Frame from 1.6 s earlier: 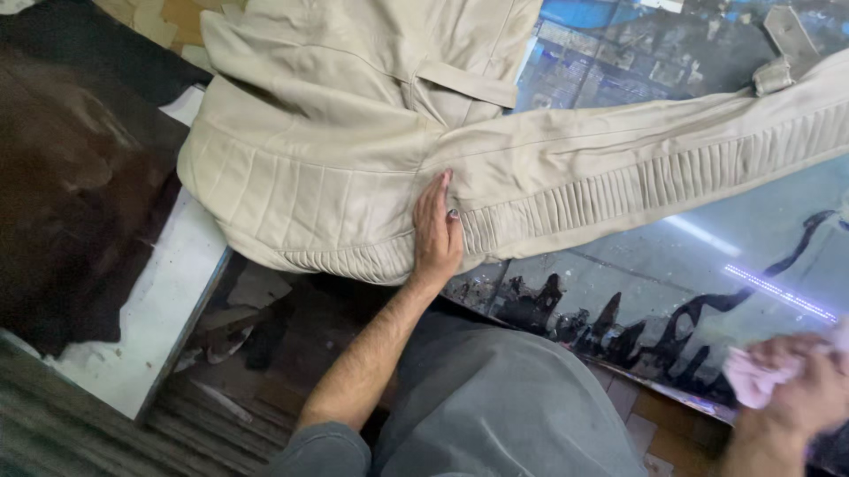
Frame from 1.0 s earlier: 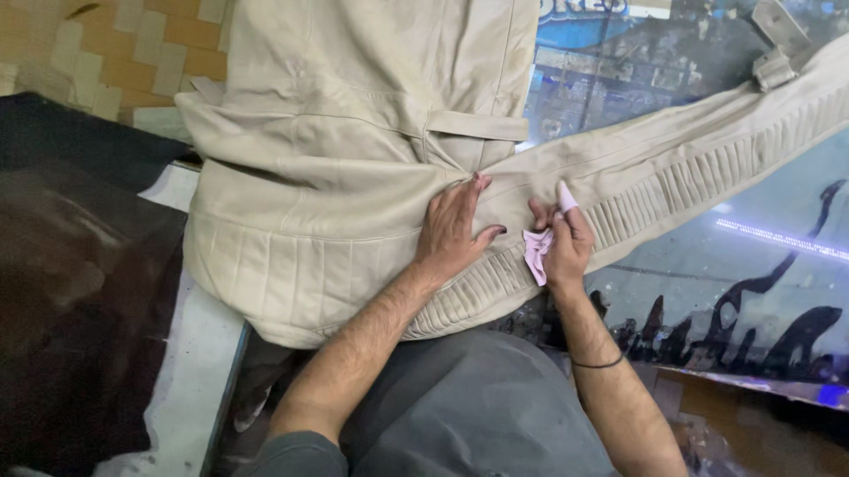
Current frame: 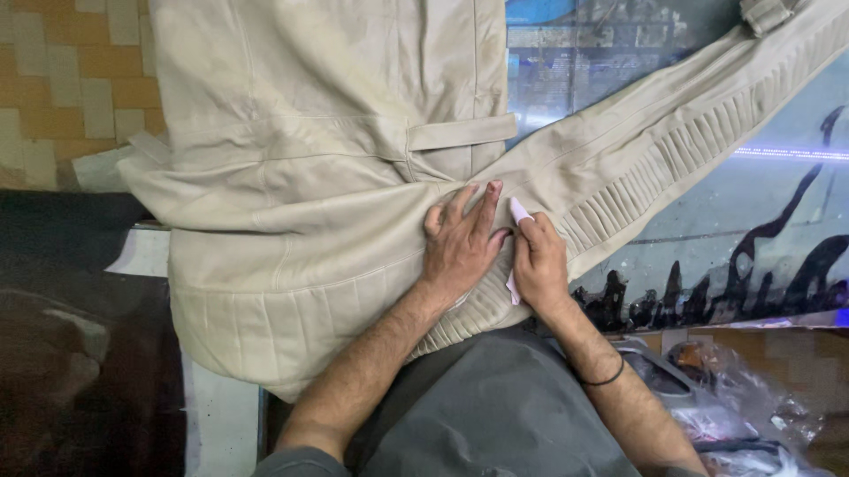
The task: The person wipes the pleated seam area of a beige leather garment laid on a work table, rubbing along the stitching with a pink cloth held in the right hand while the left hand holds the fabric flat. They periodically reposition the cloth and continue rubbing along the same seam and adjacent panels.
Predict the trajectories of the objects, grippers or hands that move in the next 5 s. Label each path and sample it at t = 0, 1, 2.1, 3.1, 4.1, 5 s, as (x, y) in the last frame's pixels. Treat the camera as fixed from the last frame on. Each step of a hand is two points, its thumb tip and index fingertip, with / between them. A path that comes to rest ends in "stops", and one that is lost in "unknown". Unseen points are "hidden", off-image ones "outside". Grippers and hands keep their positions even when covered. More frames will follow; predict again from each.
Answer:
pink cloth: (519, 232) (510, 223) (523, 223) (509, 214) (502, 202) (504, 226)
left hand: (503, 235)/(492, 180) (499, 241)/(484, 173) (502, 242)/(489, 179) (499, 247)/(487, 180) (495, 252)/(482, 185) (496, 253)/(482, 186)
right hand: (520, 234)/(513, 217) (515, 245)/(505, 219) (518, 243)/(512, 219) (513, 247)/(507, 229) (506, 244)/(500, 215) (517, 243)/(504, 225)

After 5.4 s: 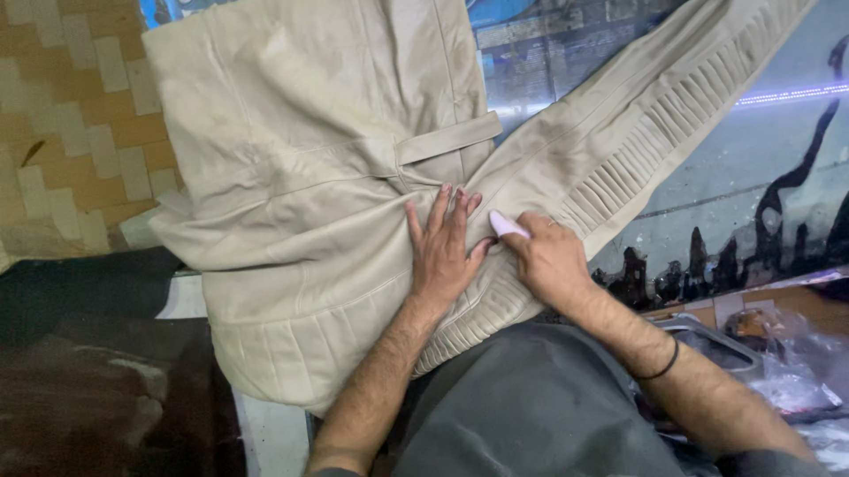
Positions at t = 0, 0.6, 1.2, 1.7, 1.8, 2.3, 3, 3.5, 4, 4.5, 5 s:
pink cloth: (505, 227) (511, 237) (495, 222) (494, 229) (493, 223) (492, 234) (481, 213) (611, 235) (743, 257) outside outside
left hand: (492, 242)/(462, 188) (492, 249)/(462, 184) (492, 251)/(468, 181) (494, 247)/(468, 183) (494, 250)/(469, 185) (491, 246)/(469, 182) (491, 245)/(468, 180) (502, 212)/(493, 162) unknown
right hand: (521, 244)/(503, 226) (518, 257)/(502, 237) (502, 250)/(491, 218) (498, 248)/(494, 214) (498, 246)/(494, 214) (496, 252)/(492, 225) (481, 255)/(486, 235) (490, 241)/(480, 217) (739, 235)/(728, 227) outside outside

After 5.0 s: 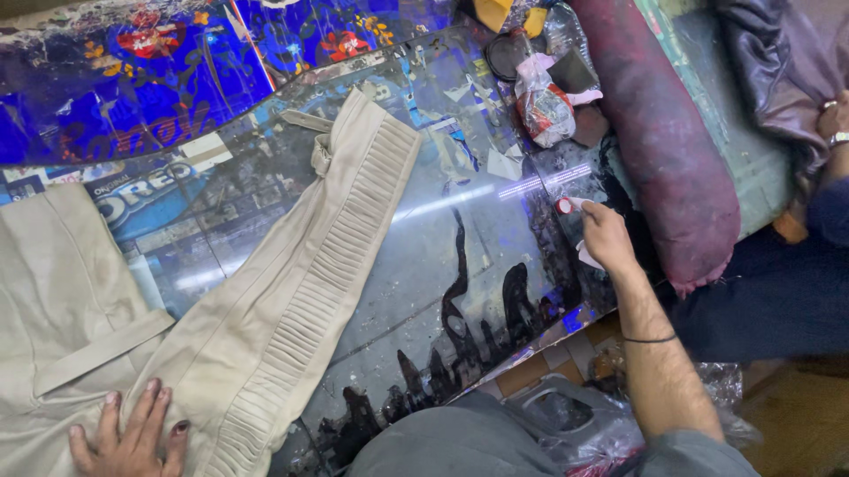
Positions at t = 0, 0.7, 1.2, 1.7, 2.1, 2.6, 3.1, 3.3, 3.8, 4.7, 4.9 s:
pink cloth: (585, 238) (533, 298) (260, 444) (234, 445) (194, 419) (200, 422) (204, 409) (209, 407) (203, 408) (199, 433) (181, 428)
left hand: (183, 413)/(165, 378) (180, 424)/(168, 385) (144, 433)/(102, 401) (182, 438)/(118, 393) (164, 459)/(98, 397) (159, 464)/(99, 398) (166, 462)/(115, 393) stops
right hand: (585, 212)/(577, 201) (540, 265)/(533, 258) (253, 400)/(232, 402) (233, 411)/(221, 387) (199, 442)/(186, 420) (203, 448)/(189, 418) (209, 443)/(198, 415) (210, 444)/(197, 420) (204, 450)/(192, 417) (210, 455)/(189, 429) (201, 448)/(183, 429)

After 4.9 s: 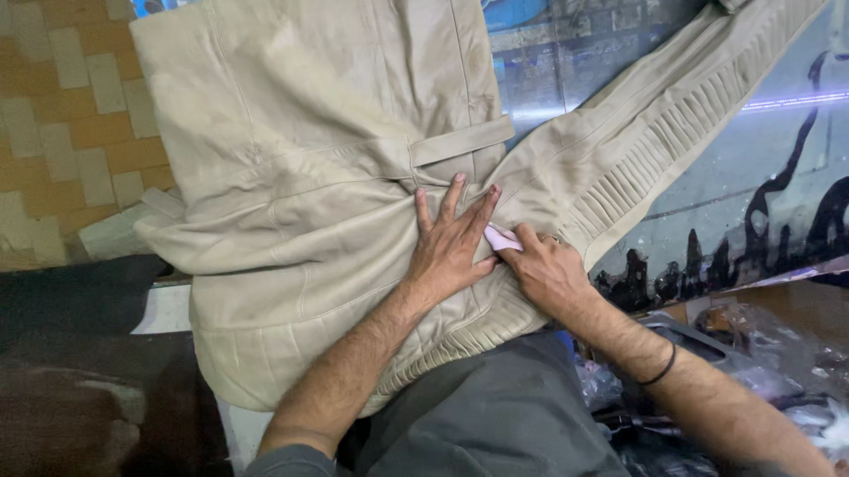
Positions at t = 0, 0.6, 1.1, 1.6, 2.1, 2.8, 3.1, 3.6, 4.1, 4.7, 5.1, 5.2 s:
pink cloth: (501, 240) (527, 237) (571, 299) (555, 338) (505, 234) (506, 207) (507, 206) (504, 185) (507, 193) (505, 189) (512, 180) (496, 207)
left hand: (494, 266)/(494, 186) (497, 265)/(495, 185) (489, 254)/(489, 195) (538, 329)/(547, 305) (495, 256)/(484, 198) (495, 240)/(479, 180) (496, 241)/(478, 180) (496, 239)/(478, 179) (496, 239)/(479, 178) (494, 239)/(476, 180) stops
right hand: (522, 262)/(502, 242) (539, 256)/(519, 234) (568, 280)/(554, 265) (564, 307)/(549, 287) (513, 256)/(508, 238) (508, 228)/(498, 197) (508, 227)/(499, 197) (511, 227)/(501, 196) (506, 227)/(503, 189) (505, 221)/(502, 199) stops

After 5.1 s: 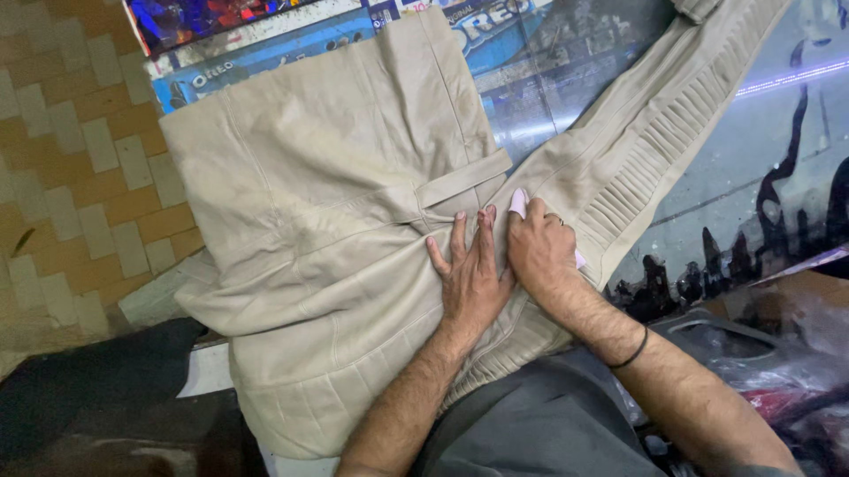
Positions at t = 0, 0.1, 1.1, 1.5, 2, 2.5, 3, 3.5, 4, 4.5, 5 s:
pink cloth: (519, 205) (507, 233) (509, 224) (586, 281) (598, 343) (619, 349) (601, 352) (586, 335) (578, 340) (584, 363) (581, 363)
left hand: (505, 266)/(481, 215) (504, 264)/(481, 213) (506, 266)/(482, 211) (501, 266)/(492, 225) (578, 310)/(596, 299) (599, 351)/(601, 335) (583, 325)/(573, 314) (562, 335)/(575, 302) (574, 307)/(573, 297) (597, 331)/(590, 322) (591, 331)/(586, 324)
right hand: (521, 245)/(519, 229) (516, 248)/(515, 225) (515, 245)/(513, 230) (581, 239)/(561, 226) (639, 322)/(584, 294) (654, 340)/(619, 342) (669, 336)/(623, 311) (623, 323)/(610, 315) (625, 334)/(599, 329) (599, 350)/(584, 334) (594, 358)/(575, 342)

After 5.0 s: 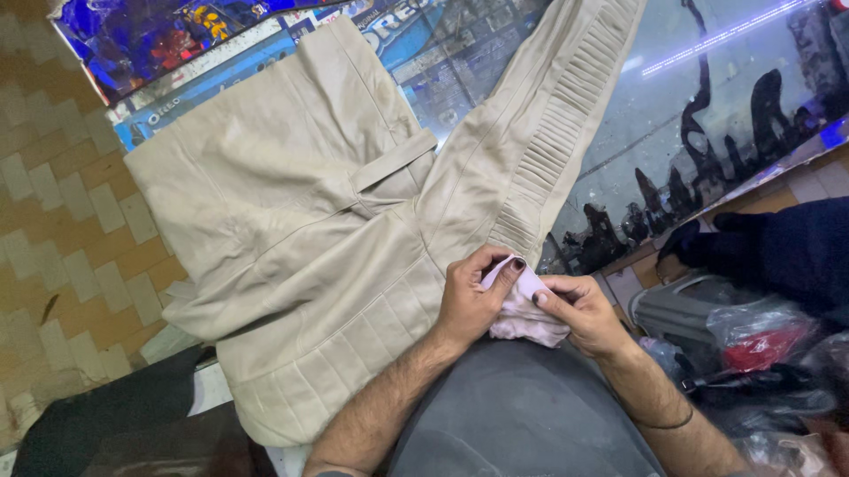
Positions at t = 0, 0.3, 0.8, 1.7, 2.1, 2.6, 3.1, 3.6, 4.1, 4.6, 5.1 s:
pink cloth: (524, 303) (527, 307) (544, 293) (624, 241) (682, 249) (773, 143) outside outside outside (799, 110) (643, 202)
left hand: (519, 266)/(516, 263) (525, 268)/(530, 270) (531, 274)/(534, 263) (622, 242)/(619, 231) (675, 216)/(684, 218) (674, 185)/(672, 168) (613, 205)/(614, 183) (615, 203)/(616, 178) (617, 201)/(618, 178) (628, 197)/(626, 176) (547, 227)/(545, 212)
right hand: (542, 300)/(525, 289) (546, 301)/(538, 293) (549, 280)/(546, 274) (616, 243)/(609, 238) (719, 212)/(692, 199) (814, 111)/(800, 101) outside outside outside (842, 46)/(822, 53) (630, 153)/(618, 148)

